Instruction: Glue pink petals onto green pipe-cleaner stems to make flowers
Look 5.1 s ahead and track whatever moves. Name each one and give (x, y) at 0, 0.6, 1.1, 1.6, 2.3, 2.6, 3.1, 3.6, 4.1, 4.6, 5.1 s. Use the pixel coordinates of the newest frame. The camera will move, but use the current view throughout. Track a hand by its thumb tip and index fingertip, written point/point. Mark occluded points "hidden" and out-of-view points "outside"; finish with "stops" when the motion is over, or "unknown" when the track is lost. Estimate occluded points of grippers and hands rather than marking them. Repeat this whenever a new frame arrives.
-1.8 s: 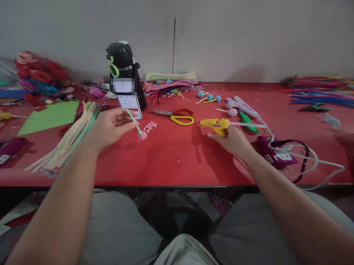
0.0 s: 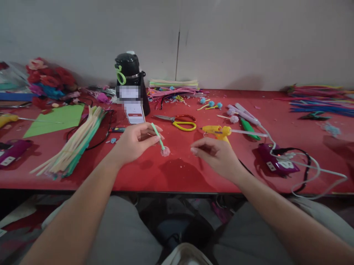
pink flower on green pipe-cleaner stem: (161, 144) (170, 149) (177, 157) (179, 158) (174, 151) (177, 154) (180, 155) (180, 156) (181, 156) (166, 143) (164, 141)
small pink petal: (192, 149) (192, 155) (186, 161) (184, 164) hidden hidden hidden hidden hidden hidden hidden
left hand: (163, 139)/(161, 135) (170, 145)/(170, 139) (179, 153)/(178, 149) (181, 154)/(180, 150) (176, 148)/(175, 144) (177, 152)/(180, 149) (180, 155)/(184, 153) (181, 156)/(184, 153) (183, 157)/(185, 155) (168, 140)/(166, 133) (166, 137)/(163, 130)
right hand: (193, 150)/(192, 152) (193, 156)/(193, 155) (189, 160)/(190, 164) (188, 162)/(186, 169) (196, 163)/(189, 165) (186, 158)/(190, 162) (185, 160)/(195, 161) (188, 159)/(198, 160) (186, 161)/(198, 161) (204, 157)/(208, 156) unknown

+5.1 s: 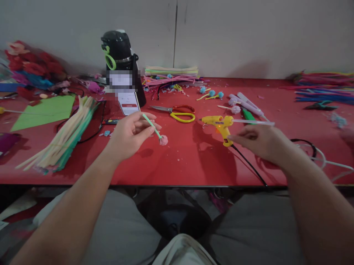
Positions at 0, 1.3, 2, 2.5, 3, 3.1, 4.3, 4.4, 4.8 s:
pink flower on green pipe-cleaner stem: (158, 132) (163, 138) (163, 138) (141, 123) (134, 124) (133, 123) (140, 135) (143, 136) (151, 144)
yellow hot glue gun: (221, 124) (203, 146) (202, 147) (214, 133) (223, 124) stops
small pink petal: hidden hidden hidden hidden hidden hidden (149, 122) (150, 124) (155, 130)
left hand: (159, 128)/(157, 120) (164, 135)/(163, 128) (164, 136)/(164, 128) (142, 118)/(138, 109) (136, 116)/(132, 97) (135, 116)/(133, 101) (146, 125)/(147, 122) (150, 127)/(151, 125) (155, 133)/(158, 135)

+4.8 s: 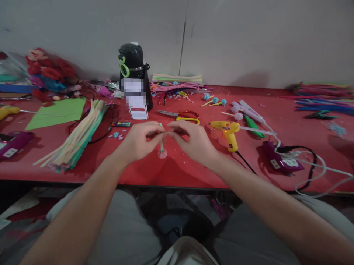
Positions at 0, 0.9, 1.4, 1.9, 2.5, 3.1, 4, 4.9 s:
pink flower on green pipe-cleaner stem: (161, 145) (184, 157) (178, 145) (179, 147) (179, 146) (181, 142) (184, 145) (170, 140)
small pink petal: (166, 132) (192, 144) (189, 151) (185, 154) (183, 154) hidden hidden hidden
left hand: (166, 136)/(167, 137) (190, 146)/(193, 150) (184, 139)/(185, 133) (187, 141)/(187, 132) (185, 139)/(185, 131) (184, 143)/(191, 132) (184, 149)/(195, 134) (176, 136)/(176, 128)
right hand: (171, 134)/(167, 132) (197, 146)/(196, 150) (197, 152)/(193, 157) (189, 157)/(187, 160) (189, 158)/(184, 161) (189, 149)/(185, 152) (188, 152)/(185, 154) (230, 142)/(243, 143)

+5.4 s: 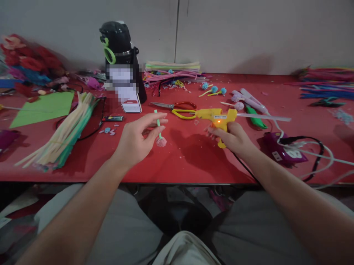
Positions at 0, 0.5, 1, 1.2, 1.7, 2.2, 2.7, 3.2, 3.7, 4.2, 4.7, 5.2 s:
pink flower on green pipe-cleaner stem: (160, 132) (163, 135) (163, 135) (163, 135) (157, 130) (139, 124) (131, 122) (129, 123) (145, 133) (175, 154) stops
yellow hot glue gun: (220, 118) (201, 143) (202, 143) (202, 143) (203, 144) (225, 119) stops
left hand: (164, 128)/(167, 116) (166, 130)/(168, 117) (166, 130)/(168, 117) (166, 130)/(168, 116) (160, 125)/(161, 111) (144, 117)/(144, 104) (138, 117)/(136, 102) (132, 117)/(134, 102) (151, 126)/(154, 113) (182, 146)/(181, 132) (186, 149)/(184, 135) (183, 147)/(181, 132)
right hand: (208, 130)/(210, 134) (192, 153)/(192, 157) (192, 153)/(191, 157) (192, 154)/(190, 157) (196, 151)/(194, 151) (216, 130)/(229, 132) (171, 135)/(172, 136) (151, 123)/(152, 124) (164, 129)/(163, 127) (199, 139)/(190, 139) (198, 140)/(196, 136) (195, 145)/(199, 145)

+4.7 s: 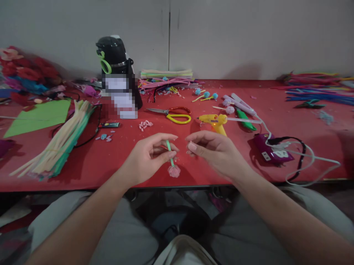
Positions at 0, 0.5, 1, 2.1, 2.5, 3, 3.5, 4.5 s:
pink flower on green pipe-cleaner stem: (171, 160) (169, 159) (169, 157) (168, 155) (167, 151) (168, 153) stops
small pink petal: (188, 146) (187, 151) (181, 155) (173, 162) hidden hidden hidden hidden
left hand: (178, 153)/(177, 140) (176, 152)/(174, 138) (175, 149)/(172, 136) (173, 148)/(169, 135) (171, 148)/(171, 133) (171, 150)/(173, 134) (173, 149)/(173, 135) (172, 152)/(177, 140)
right hand: (189, 145)/(188, 141) (186, 150)/(191, 149) (182, 156)/(181, 158) (181, 166)/(171, 169) (177, 157)/(184, 158) (174, 164)/(177, 162) (178, 158)/(178, 163) (176, 159)/(176, 166)

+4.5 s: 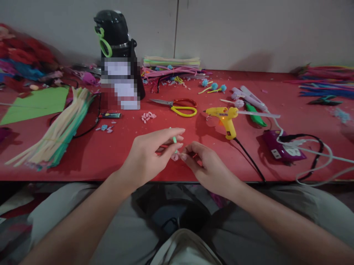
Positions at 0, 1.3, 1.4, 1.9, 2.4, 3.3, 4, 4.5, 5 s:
pink flower on green pipe-cleaner stem: (175, 147) (176, 148) (175, 147) (169, 142) (172, 146) (173, 146) (174, 147) (175, 141) (164, 130)
left hand: (178, 145)/(184, 132) (180, 144)/(182, 128) (180, 143)/(181, 127) (173, 135)/(172, 120) (178, 140)/(177, 124) (179, 139)/(177, 122) (181, 140)/(177, 124) (180, 141)/(171, 105) (170, 129)/(166, 127)
right hand: (181, 153)/(181, 161) (178, 156)/(181, 154) (178, 154)/(180, 154) (193, 147)/(201, 150) (178, 160)/(178, 156) (186, 148)/(178, 152) (178, 157)/(176, 152) (182, 150)/(174, 151) unknown

